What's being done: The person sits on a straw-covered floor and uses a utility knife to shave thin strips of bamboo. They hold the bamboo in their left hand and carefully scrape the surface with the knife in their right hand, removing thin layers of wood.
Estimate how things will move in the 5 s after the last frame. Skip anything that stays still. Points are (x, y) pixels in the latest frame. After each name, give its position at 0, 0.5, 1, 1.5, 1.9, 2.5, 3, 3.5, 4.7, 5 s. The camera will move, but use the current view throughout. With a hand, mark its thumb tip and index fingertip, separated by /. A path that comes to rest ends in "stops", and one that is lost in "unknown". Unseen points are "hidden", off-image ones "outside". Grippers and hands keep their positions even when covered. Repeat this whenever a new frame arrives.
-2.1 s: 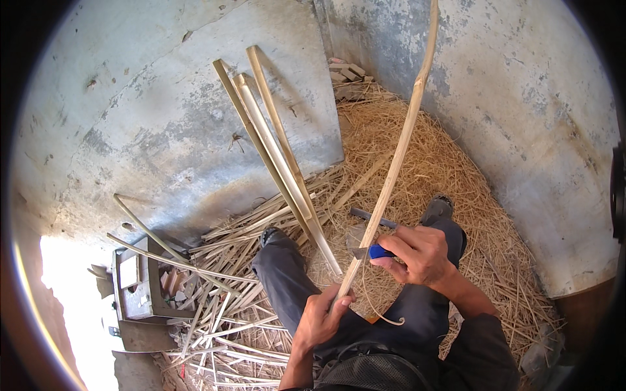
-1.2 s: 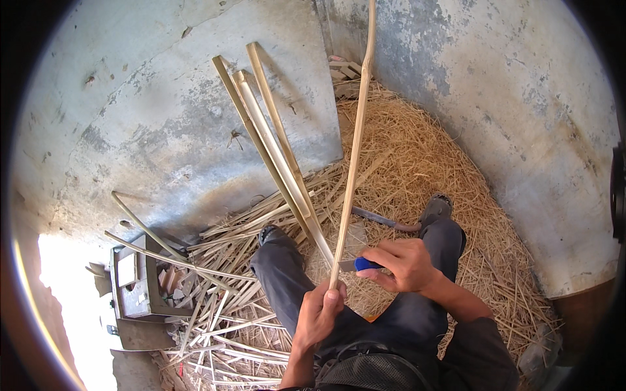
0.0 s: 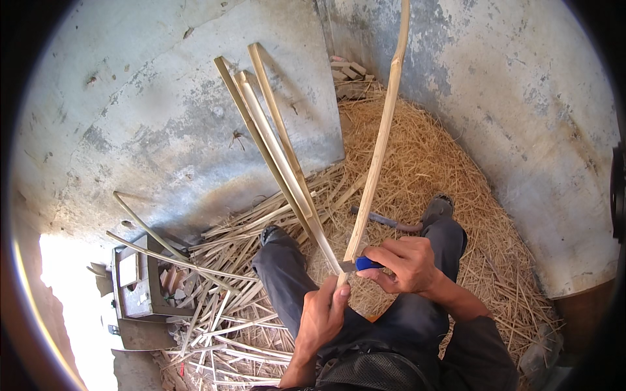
long split bamboo strip: (380, 145) (380, 145) (415, 172) (388, 151) (397, 146) (411, 159) (387, 152) (394, 163) (374, 145) (385, 141)
blue utility knife: (365, 263) (370, 252) (442, 161) (405, 226) (372, 265) (430, 185) (412, 204) (406, 206) (380, 243) (370, 246)
left hand: (347, 283)/(343, 290) (344, 287)/(342, 295) (346, 313)/(341, 315) (342, 296)/(333, 299) (351, 294)/(338, 296) (352, 305)/(343, 308) (332, 300)/(343, 316) (346, 284)/(356, 271) (344, 258)/(346, 264) (350, 262)/(351, 264)
right hand: (360, 274)/(366, 253) (363, 265)/(374, 246) (432, 162)/(436, 161) (400, 233)/(392, 224) (364, 276)/(372, 259) (421, 184)/(425, 182) (399, 211)/(386, 199) (375, 217)/(373, 207) (371, 254)/(377, 236) (362, 257)/(370, 239)

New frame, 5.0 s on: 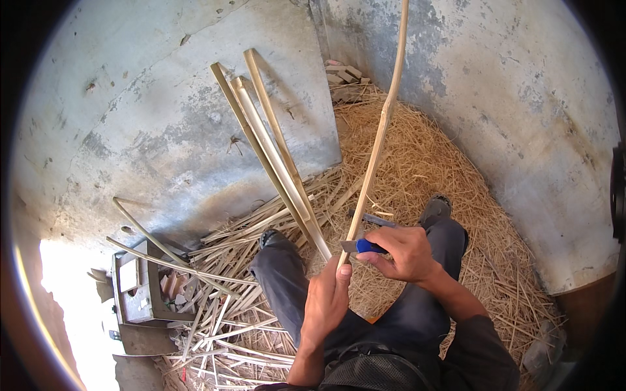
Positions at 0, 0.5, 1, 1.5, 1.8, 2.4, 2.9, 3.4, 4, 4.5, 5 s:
long split bamboo strip: (379, 143) (381, 142) (378, 144) (376, 145) (390, 154) (382, 156) (383, 156) (380, 157) (366, 189) (353, 181) (358, 169)
blue utility knife: (366, 246) (368, 238) (367, 233) (365, 233) (402, 186) (378, 236) (373, 228) (373, 220) (414, 200) (412, 180) (418, 160)
left hand: (347, 263)/(348, 265) (348, 267)/(345, 272) (344, 272)/(340, 277) (341, 275)/(336, 283) (345, 291)/(340, 298) (337, 290)/(335, 300) (340, 291)/(335, 299) (337, 291)/(331, 297) (315, 300)/(325, 316) (304, 295)/(324, 318) (304, 291)/(325, 314)
right hand: (358, 258)/(366, 240) (361, 249)/(370, 231) (360, 245)/(371, 230) (358, 244)/(370, 229) (392, 190)/(400, 186) (369, 247)/(377, 233) (365, 239)/(373, 225) (367, 227)/(375, 214) (406, 209)/(410, 187) (409, 209)/(416, 182) (397, 171)/(389, 165)

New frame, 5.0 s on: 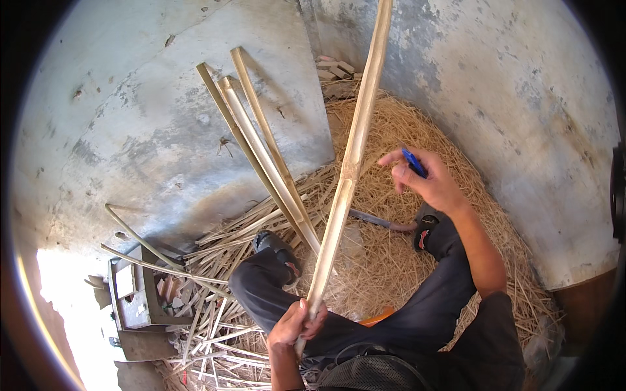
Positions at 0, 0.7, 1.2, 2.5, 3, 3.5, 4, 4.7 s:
long split bamboo strip: (350, 171) (364, 170) (368, 163) (361, 158) (357, 157) (354, 157) (361, 160) (365, 161)
blue utility knife: (414, 162) (390, 183) (385, 208) (370, 215) (361, 237) (353, 238) (397, 186) (390, 192)
left hand: (298, 299)/(320, 320) (347, 272)/(339, 264) (348, 261)/(343, 260) (343, 265)/(336, 274) (334, 261)/(343, 278) (333, 261)/(339, 267) (335, 279)/(336, 284) (355, 251)/(344, 247)
right hand: (392, 174)/(383, 168) (358, 206)/(361, 199) (374, 220)/(378, 205) (366, 223)/(372, 208) (357, 248)/(363, 230) (350, 247)/(358, 230) (385, 192)/(386, 180) (363, 206)/(362, 201)

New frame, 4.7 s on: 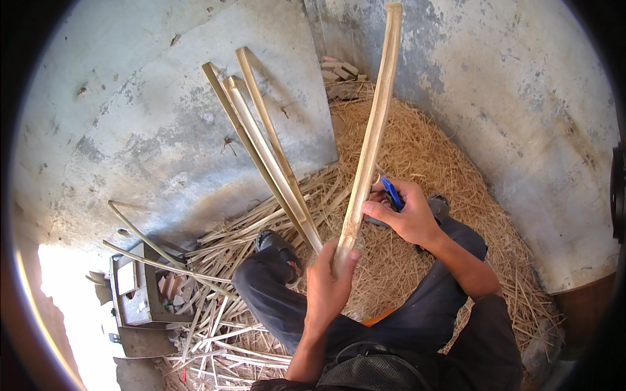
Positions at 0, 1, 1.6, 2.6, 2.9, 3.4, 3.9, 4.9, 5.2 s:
long split bamboo strip: (368, 161) (360, 158) (350, 160) (353, 162) (359, 180) (355, 160) (360, 170) (352, 159) (355, 160)
blue utility knife: (392, 193) (362, 232) (366, 234) (356, 221) (420, 162) (352, 251) (382, 189) (351, 246) (352, 245)
left hand: (357, 251)/(346, 247) (345, 258)/(335, 264) (335, 270)/(332, 279) (337, 275)/(326, 285) (336, 289)/(325, 298) (337, 269)/(323, 281) (339, 280)/(327, 291) (339, 271)/(324, 285) (338, 273)/(324, 286)
right hand: (365, 205)/(365, 201) (356, 243)/(362, 223) (360, 245)/(367, 225) (366, 213)/(375, 201) (409, 166)/(409, 160) (347, 262)/(350, 243) (374, 206)/(380, 193) (347, 258)/(349, 238) (348, 256)/(351, 237)

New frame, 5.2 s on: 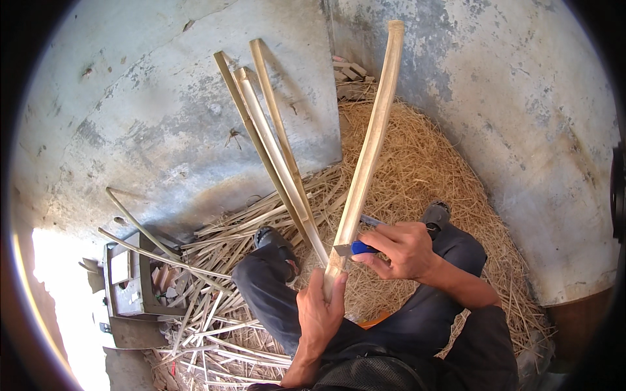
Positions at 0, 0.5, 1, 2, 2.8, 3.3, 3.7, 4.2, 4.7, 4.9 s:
long split bamboo strip: (368, 162) (368, 174) (370, 209) (360, 178) (375, 198) (376, 224) (348, 183) (365, 171) (371, 172) (382, 196)
blue utility knife: (361, 247) (372, 222) (414, 144) (347, 269) (392, 213) (448, 132) (378, 231) (351, 268) (359, 255) (417, 184)
left hand: (344, 275)/(329, 288) (341, 286)/(326, 295) (337, 311)/(324, 318) (326, 292)/(322, 298) (332, 308)/(328, 316) (324, 328)/(323, 336) (316, 301)/(319, 311) (329, 294)/(323, 299) (331, 297)/(327, 304) (332, 311)/(329, 319)
right hand: (356, 258)/(361, 239) (364, 232)/(373, 217) (405, 144)/(407, 145) (341, 280)/(348, 264) (383, 220)/(393, 209) (438, 128)/(439, 130) (371, 239)/(379, 222) (344, 279)/(353, 264) (358, 260)/(368, 246) (403, 190)/(408, 185)

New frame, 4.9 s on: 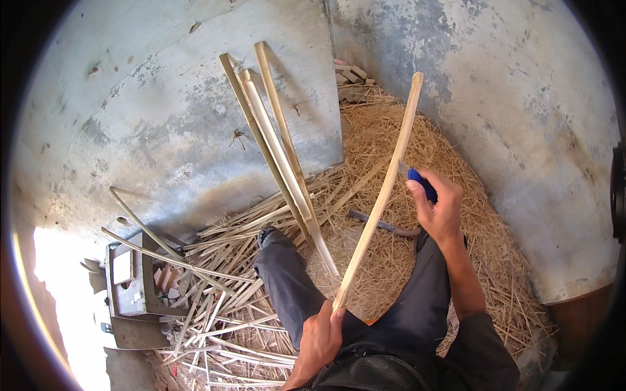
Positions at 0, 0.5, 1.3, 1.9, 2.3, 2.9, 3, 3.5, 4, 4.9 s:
long split bamboo strip: (384, 193) (379, 174) (376, 179) (376, 172) (373, 172) (369, 175) (374, 174) (375, 174) (370, 202) (370, 176)
blue utility knife: (419, 180) (360, 266) (369, 262) (361, 273) (360, 269) (368, 265) (361, 270) (361, 268) (415, 201) (361, 263)
left hand: (336, 306)/(334, 315) (336, 293)/(336, 298) (341, 294)/(330, 302) (346, 290)/(333, 296) (344, 289)/(331, 296) (340, 291)/(326, 299) (343, 289)/(328, 297) (344, 290)/(332, 296) (340, 307)/(327, 315) (343, 290)/(329, 300)
right hand: (406, 185)/(410, 181) (354, 274)/(360, 259) (363, 270)/(370, 256) (356, 282)/(363, 267) (356, 276)/(364, 262) (360, 273)/(368, 258) (354, 280)/(361, 264) (355, 277)/(364, 262) (404, 206)/(408, 202) (358, 268)/(366, 254)

